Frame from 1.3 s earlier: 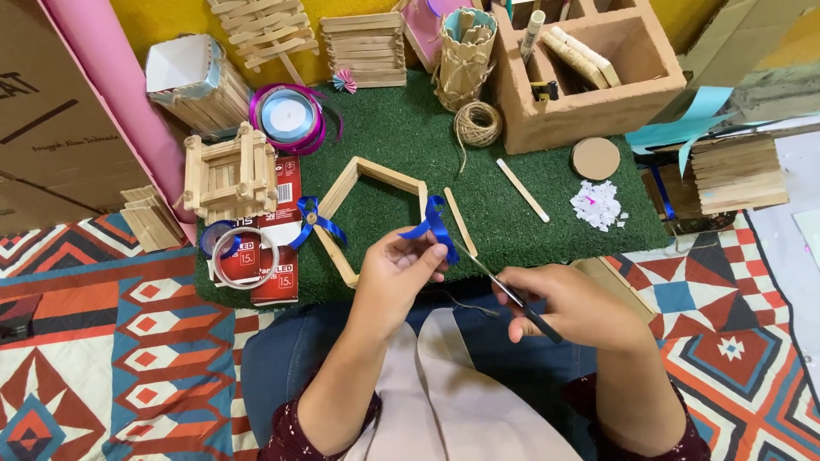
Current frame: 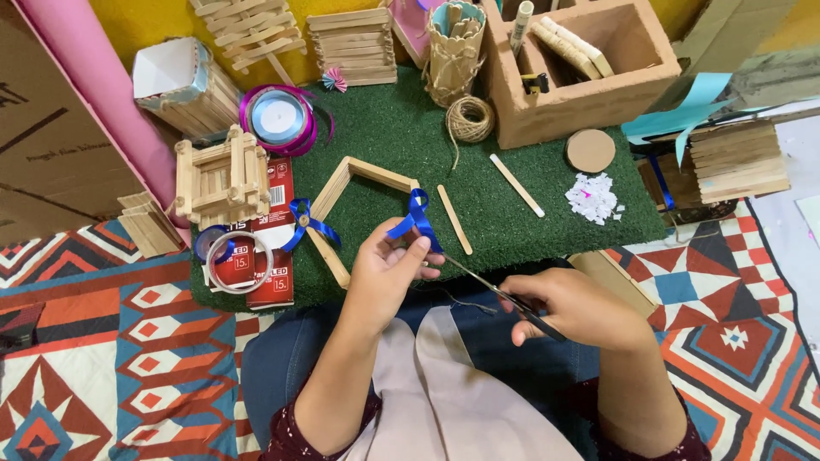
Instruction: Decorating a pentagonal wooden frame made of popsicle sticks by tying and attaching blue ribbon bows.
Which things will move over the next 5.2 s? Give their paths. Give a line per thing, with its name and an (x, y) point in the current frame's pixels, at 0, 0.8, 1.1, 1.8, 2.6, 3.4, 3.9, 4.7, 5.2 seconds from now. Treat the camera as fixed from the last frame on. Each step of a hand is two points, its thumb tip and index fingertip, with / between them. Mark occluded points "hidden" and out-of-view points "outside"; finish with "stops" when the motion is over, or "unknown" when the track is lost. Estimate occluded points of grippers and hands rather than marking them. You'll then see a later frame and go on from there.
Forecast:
blue ribbon bow: (418, 219) (474, 246) (471, 243) (450, 229) (447, 238) (451, 240) stops
black-handled scissors: (505, 297) (526, 248) (524, 246) (494, 303) (483, 298) stops
left hand: (424, 239)/(423, 232) (471, 264)/(475, 255) (475, 269)/(474, 261) (442, 249)/(444, 241) (435, 254)/(426, 234) (443, 256)/(432, 241) (442, 257)/(430, 245) stops
right hand: (508, 342)/(500, 301) (487, 273)/(504, 258) (486, 270)/(502, 259) (482, 352)/(502, 327) (468, 333)/(483, 316) stops

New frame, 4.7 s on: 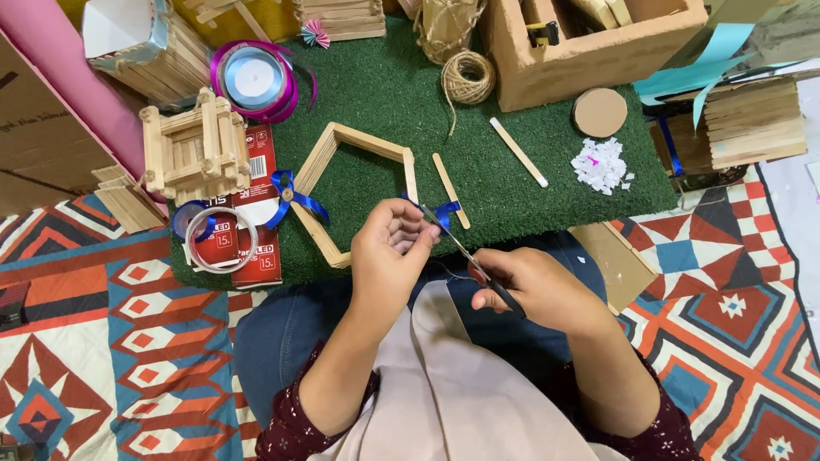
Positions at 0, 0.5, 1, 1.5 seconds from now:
blue ribbon bow: (443, 213) (444, 216) (430, 205) (460, 205)
black-handled scissors: (477, 265) (477, 268) (503, 275) (553, 205)
left hand: (433, 231)/(420, 219) (434, 235)/(420, 221) (427, 222)/(411, 211) (458, 216)/(447, 205)
right hand: (463, 305)/(487, 294) (465, 311)/(483, 291) (491, 320)/(511, 282) (533, 232)/(560, 207)

